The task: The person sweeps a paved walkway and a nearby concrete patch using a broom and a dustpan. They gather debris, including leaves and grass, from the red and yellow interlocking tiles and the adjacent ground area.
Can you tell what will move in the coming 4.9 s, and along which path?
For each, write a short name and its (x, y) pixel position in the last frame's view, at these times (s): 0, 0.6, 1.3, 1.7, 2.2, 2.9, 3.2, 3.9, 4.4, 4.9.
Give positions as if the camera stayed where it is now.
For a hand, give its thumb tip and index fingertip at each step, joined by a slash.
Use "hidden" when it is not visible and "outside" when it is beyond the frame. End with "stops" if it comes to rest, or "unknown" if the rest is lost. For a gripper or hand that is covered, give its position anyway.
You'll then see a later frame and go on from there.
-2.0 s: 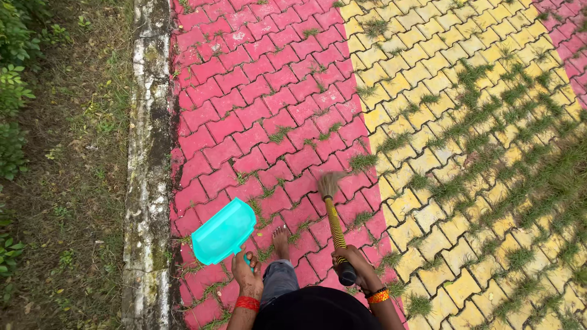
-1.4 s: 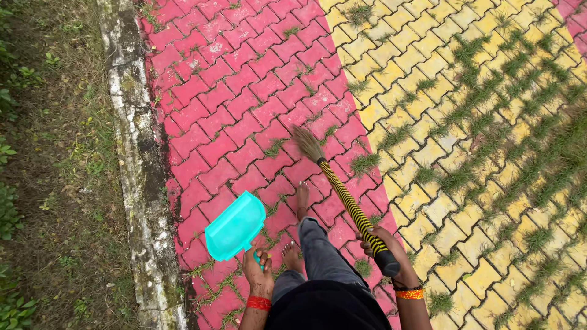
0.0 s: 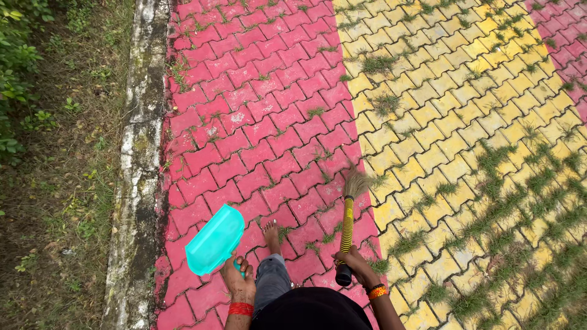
turquoise plastic dustpan: (216, 240) (206, 191) (193, 146) (216, 103) (225, 94) (211, 46) (212, 31) (197, 27) outside outside
grass broom with yellow-black striped handle: (348, 223) (254, 176) (289, 137) (254, 95) (342, 89) (257, 37) (308, 26) (238, 15) outside outside
left hand: (233, 257)/(234, 253) (221, 209)/(223, 206) (208, 159)/(210, 158) (230, 119)/(231, 119) (236, 109)/(239, 109) (224, 60)/(226, 61) (224, 44)/(225, 46) (213, 36)/(213, 37) outside outside
right hand: (334, 256)/(342, 252) (307, 211)/(299, 204) (286, 158)/(287, 157) (299, 119)/(290, 113) (330, 108)/(330, 112) (301, 54)/(295, 60) (322, 41)/(315, 49) (274, 30)/(272, 36) outside/(317, 1) outside

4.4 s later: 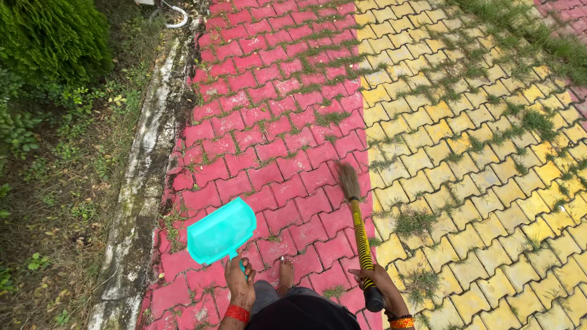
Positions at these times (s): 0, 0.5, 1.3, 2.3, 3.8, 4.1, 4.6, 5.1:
turquoise plastic dustpan: (222, 231) (230, 211) (215, 141) (252, 88) (241, 25) (243, 19) outside outside
grass broom with yellow-black striped handle: (359, 229) (303, 213) (352, 155) (359, 91) (331, 41) (287, 29) outside outside
left hand: (239, 256)/(240, 252) (242, 227)/(244, 226) (227, 154)/(228, 154) (265, 101)/(266, 102) (255, 36)/(254, 37) (256, 29)/(256, 31) (270, 1)/(271, 4) outside
right hand: (358, 270)/(355, 270) (308, 237)/(310, 241) (332, 177)/(334, 181) (355, 111)/(358, 119) (322, 56)/(329, 62) (311, 47)/(310, 50) (347, 16)/(354, 21) (324, 2)/(327, 6)

